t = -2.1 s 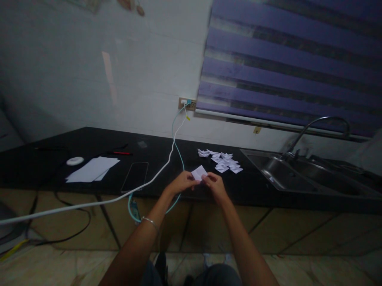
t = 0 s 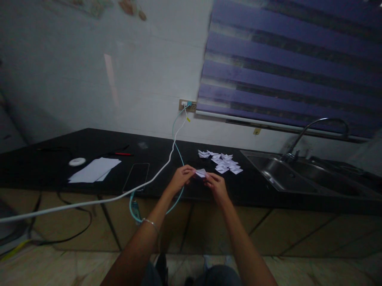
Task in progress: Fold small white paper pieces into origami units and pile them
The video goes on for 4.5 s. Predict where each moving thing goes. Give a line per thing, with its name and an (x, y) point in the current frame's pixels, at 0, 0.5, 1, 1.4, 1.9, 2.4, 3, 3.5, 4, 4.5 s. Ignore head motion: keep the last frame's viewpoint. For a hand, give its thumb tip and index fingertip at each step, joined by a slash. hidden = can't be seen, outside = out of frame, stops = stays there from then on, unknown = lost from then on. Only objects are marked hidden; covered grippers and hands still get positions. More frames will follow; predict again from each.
left hand: (196, 171)/(195, 172) (197, 171)/(197, 171) (196, 171)/(194, 173) (197, 172)/(196, 173) (199, 175)/(199, 177) (199, 176)/(198, 167) (199, 175)/(198, 177) (199, 176)/(198, 178) (200, 177)/(199, 180) (200, 177)/(197, 181)

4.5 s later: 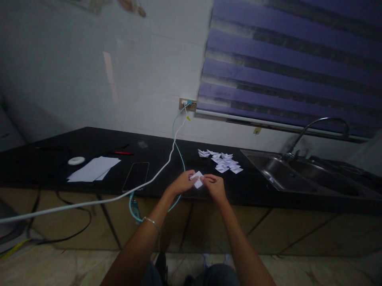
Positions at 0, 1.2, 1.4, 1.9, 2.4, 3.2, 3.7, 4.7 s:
left hand: (200, 177)/(198, 180) (199, 176)/(199, 179) (199, 174)/(200, 176) (197, 175)/(197, 170) (198, 177)/(199, 173) (201, 176)/(201, 184) stops
right hand: (202, 178)/(202, 179) (203, 177)/(202, 175) (204, 176)/(201, 174) (204, 177)/(203, 173) (205, 176)/(205, 172) (205, 178)/(203, 174) (206, 177)/(205, 171) (204, 177)/(204, 174)

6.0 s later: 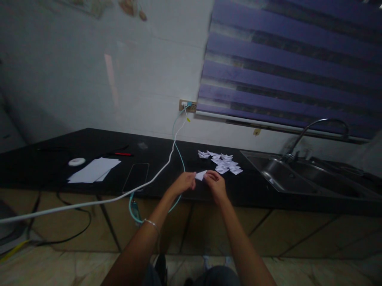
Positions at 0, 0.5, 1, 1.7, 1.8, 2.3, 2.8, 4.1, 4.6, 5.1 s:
left hand: (196, 173)/(194, 188) (198, 174)/(200, 177) (200, 173)/(201, 173) (197, 174)/(198, 169) (199, 174)/(198, 167) (202, 174)/(200, 182) (202, 174)/(201, 180) (200, 172)/(198, 179) (196, 168)/(196, 174) (197, 168)/(195, 169)
right hand: (205, 175)/(207, 174) (197, 173)/(198, 177) (198, 175)/(197, 178) (201, 174)/(198, 170) (203, 173)/(199, 170) (204, 174)/(202, 168) (204, 173)/(202, 168) (201, 174)/(199, 176) (204, 171)/(202, 172) (205, 170)/(205, 171)

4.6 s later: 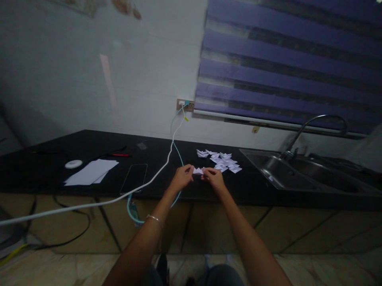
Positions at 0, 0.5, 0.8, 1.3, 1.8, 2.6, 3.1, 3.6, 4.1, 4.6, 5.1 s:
white origami paper boat: (198, 172) (198, 170) (196, 172) (196, 173) (197, 172) (198, 173) (197, 173) (197, 173) (197, 177) (197, 176) (201, 161)
left hand: (195, 167)/(195, 173) (195, 167)/(193, 168) (200, 174)/(194, 170) (199, 174)/(194, 168) (199, 174)/(197, 178) (198, 173)/(200, 177) (195, 166)/(198, 173) (196, 171)/(198, 174) (198, 174)/(199, 178) (197, 172)/(198, 178) (195, 170)/(196, 175)
right hand: (203, 170)/(201, 172) (204, 169)/(204, 170) (202, 171)/(202, 170) (199, 176)/(199, 170) (201, 174)/(200, 171) (202, 172)/(201, 172) (204, 170)/(201, 171) (203, 173)/(201, 171) (197, 178)/(196, 176) (199, 176)/(195, 176) (203, 162)/(201, 162)

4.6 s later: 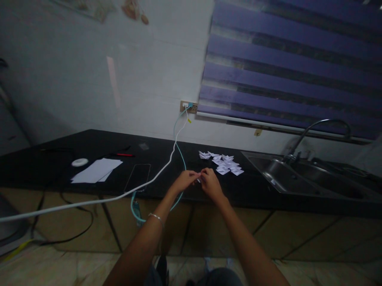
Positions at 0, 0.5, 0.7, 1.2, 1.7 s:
white origami paper boat: (199, 177) (203, 162) (203, 160) stops
right hand: (201, 178)/(197, 178) (205, 164)/(203, 164) (203, 160)/(204, 160) (208, 159)/(206, 159) (204, 157)/(201, 157)

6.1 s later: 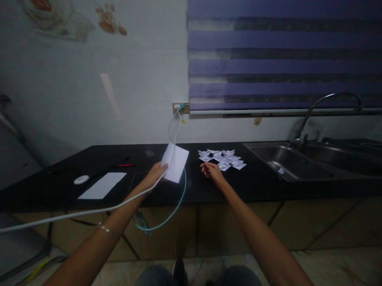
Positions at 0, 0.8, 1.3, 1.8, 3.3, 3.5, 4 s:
stack of white paper sheets: (175, 163) (229, 179) (247, 184) (245, 188) stops
single white paper sheet: hidden hidden hidden (229, 168) (202, 177) stops
left hand: (171, 164)/(172, 168) (204, 171)/(206, 176) (205, 174)/(206, 179) (194, 164)/(205, 175) (205, 175)/(206, 172) stops
right hand: (205, 162)/(201, 167) (238, 179)/(245, 185) (256, 181)/(255, 178) (237, 164)/(237, 160) (207, 170)/(207, 174) stops

